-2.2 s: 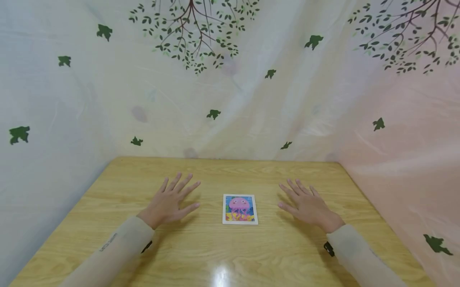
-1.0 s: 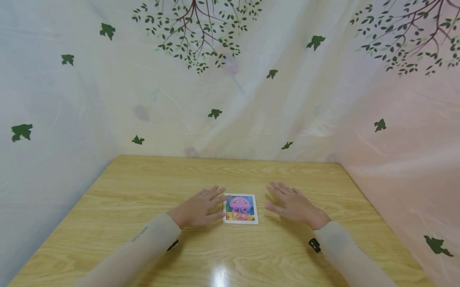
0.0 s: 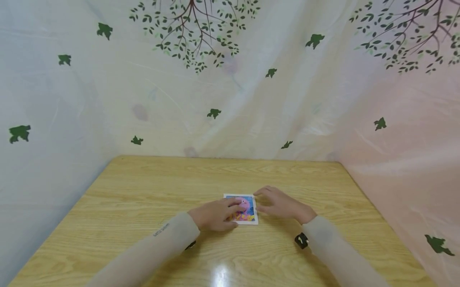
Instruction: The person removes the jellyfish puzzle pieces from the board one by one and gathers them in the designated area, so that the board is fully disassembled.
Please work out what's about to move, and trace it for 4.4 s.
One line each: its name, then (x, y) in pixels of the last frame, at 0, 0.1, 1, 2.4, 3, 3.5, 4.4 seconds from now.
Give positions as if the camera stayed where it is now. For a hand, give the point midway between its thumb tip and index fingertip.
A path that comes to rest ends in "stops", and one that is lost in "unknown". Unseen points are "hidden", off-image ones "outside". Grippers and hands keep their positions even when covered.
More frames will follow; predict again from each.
blue and pink corner puzzle piece: (249, 200) (249, 200) (249, 200) (263, 196) (293, 199) (301, 200) (302, 202)
right hand: (256, 200) (255, 201) (252, 203) (263, 195) (294, 199) (301, 200) (291, 193)

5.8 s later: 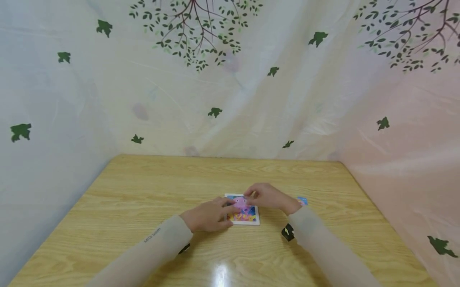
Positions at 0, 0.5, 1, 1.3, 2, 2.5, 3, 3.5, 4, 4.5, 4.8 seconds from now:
pink puzzle piece with jellyfish eyes: (240, 200) (240, 200) (241, 199) (241, 198) (269, 196) (289, 198) stops
right hand: (246, 199) (245, 201) (246, 200) (244, 197) (270, 195) (290, 197) (290, 197) (289, 193) (277, 192) (260, 196) (245, 197)

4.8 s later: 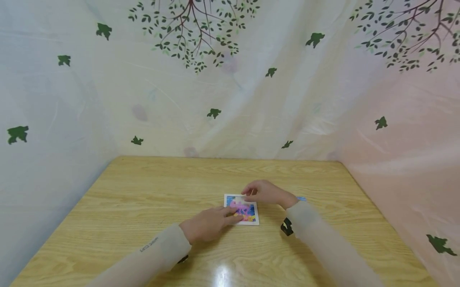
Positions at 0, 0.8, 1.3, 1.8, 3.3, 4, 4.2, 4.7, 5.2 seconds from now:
light blue corner puzzle piece: (231, 200) (231, 200) (231, 199) (239, 196) (278, 197) stops
right hand: (244, 198) (234, 201) (234, 199) (239, 194) (278, 196) (274, 194) (270, 196) (260, 203) (251, 206)

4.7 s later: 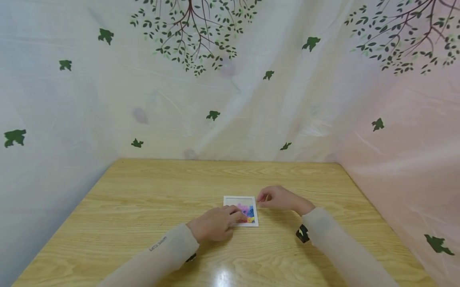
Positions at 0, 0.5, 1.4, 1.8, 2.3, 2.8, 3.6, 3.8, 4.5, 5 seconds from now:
pink and dark blue edge puzzle piece: (249, 211) (249, 211) (248, 210) (247, 210) (245, 207) (247, 205) (291, 207) (301, 208) (303, 211) (304, 212)
right hand: (259, 204) (250, 207) (248, 210) (248, 209) (246, 206) (248, 204) (291, 206) (300, 207) stops

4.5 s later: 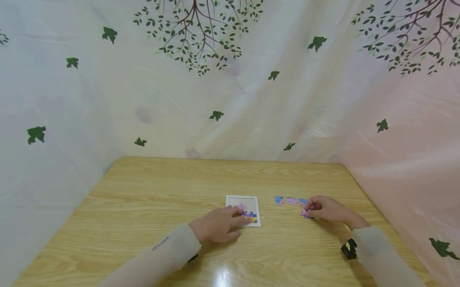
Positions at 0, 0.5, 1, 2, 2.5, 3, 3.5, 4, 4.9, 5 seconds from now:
pink puzzle piece with tentacles: (242, 209) (242, 209) (242, 209) (242, 209) (242, 209) (243, 209) (245, 206) (274, 204) (295, 212) (295, 212)
right hand: (305, 212) (306, 210) (293, 204) (246, 208) (245, 209) (245, 208) (248, 205) (273, 201) (292, 209) (292, 209)

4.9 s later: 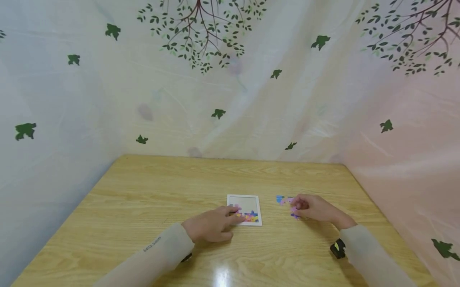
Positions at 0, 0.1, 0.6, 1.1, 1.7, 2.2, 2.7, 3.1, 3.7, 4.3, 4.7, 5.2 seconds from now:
green and pink edge puzzle piece: (234, 206) (234, 206) (234, 206) (234, 206) (234, 206) (233, 207) (234, 206) (253, 204) (281, 209) (282, 210) (282, 214) hidden
right hand: (293, 209) (293, 209) (285, 205) (258, 204) (237, 209) (236, 207) (236, 204) (253, 201) (281, 207) (281, 208) (273, 208) (256, 215)

